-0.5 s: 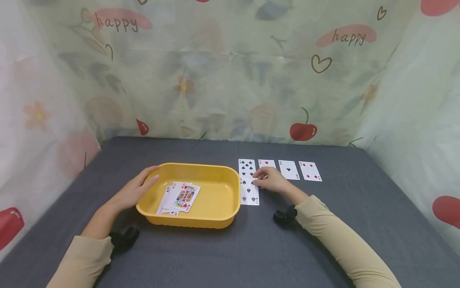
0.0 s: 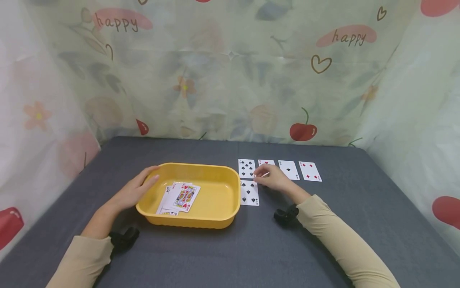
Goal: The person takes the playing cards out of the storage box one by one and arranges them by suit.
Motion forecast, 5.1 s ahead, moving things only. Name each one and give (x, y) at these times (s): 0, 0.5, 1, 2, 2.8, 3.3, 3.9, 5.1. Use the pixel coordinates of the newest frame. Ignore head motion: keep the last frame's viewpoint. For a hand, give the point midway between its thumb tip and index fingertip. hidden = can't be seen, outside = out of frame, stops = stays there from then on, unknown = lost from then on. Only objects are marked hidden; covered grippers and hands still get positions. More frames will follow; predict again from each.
king of hearts card: (185, 197) (185, 197) (185, 197) (185, 197) (187, 201) (195, 201) (196, 198) (214, 172)
right hand: (254, 176) (241, 163) (211, 165) (181, 187) (186, 198) (189, 198) (190, 190) (216, 158)

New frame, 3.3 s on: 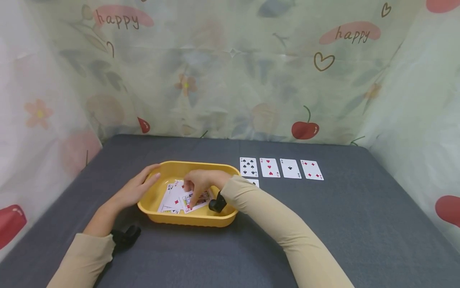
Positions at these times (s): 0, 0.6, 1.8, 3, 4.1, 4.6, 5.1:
king of hearts card: (196, 200) (197, 197) (215, 171) (256, 170) (276, 185) (275, 190) (273, 190)
right hand: (190, 196) (192, 188) (217, 157) (259, 157) (280, 175) stops

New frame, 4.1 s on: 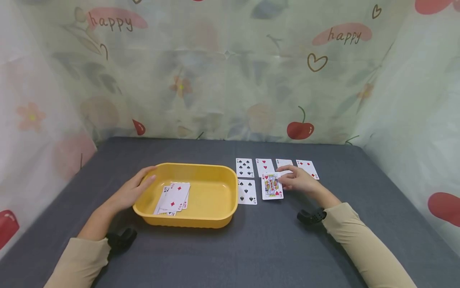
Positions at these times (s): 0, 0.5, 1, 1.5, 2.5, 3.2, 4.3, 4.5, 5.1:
two of diamonds card: (176, 197) (176, 197) (176, 197) (176, 197) (176, 197) (176, 197) (179, 200) (185, 201) (191, 195)
right hand: (276, 175) (274, 179) (277, 178) (255, 166) (189, 173) (175, 187) (178, 198) (180, 197) (188, 186)

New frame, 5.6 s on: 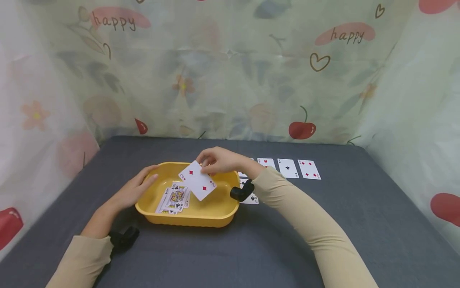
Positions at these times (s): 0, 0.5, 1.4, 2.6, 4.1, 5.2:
two of diamonds card: (198, 180) (214, 173) (256, 168) (317, 185) (318, 192) (318, 192)
right hand: (201, 168) (218, 160) (260, 156) (317, 174) (279, 166) (195, 170)

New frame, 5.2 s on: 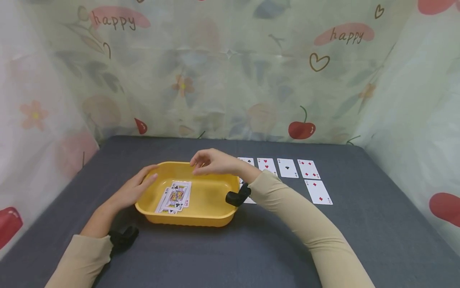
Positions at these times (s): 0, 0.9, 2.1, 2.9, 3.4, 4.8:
king of clubs card: (178, 195) (178, 195) (183, 201) (188, 193) (194, 177) (246, 163)
right hand: (195, 169) (176, 188) (182, 194) (191, 182) (203, 170) (253, 159)

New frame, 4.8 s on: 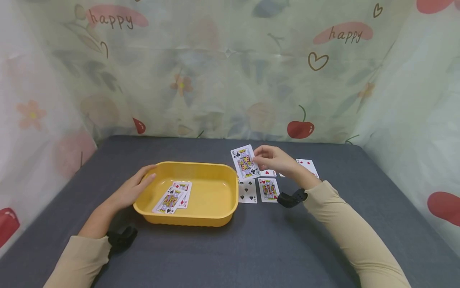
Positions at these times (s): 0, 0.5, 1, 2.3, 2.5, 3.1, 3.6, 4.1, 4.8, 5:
king of clubs card: (245, 162) (261, 164) (280, 170) (295, 190) stops
right hand: (252, 159) (267, 161) (284, 165) (299, 181) (299, 180) (260, 168) (215, 166) (183, 176) (176, 188) (177, 191)

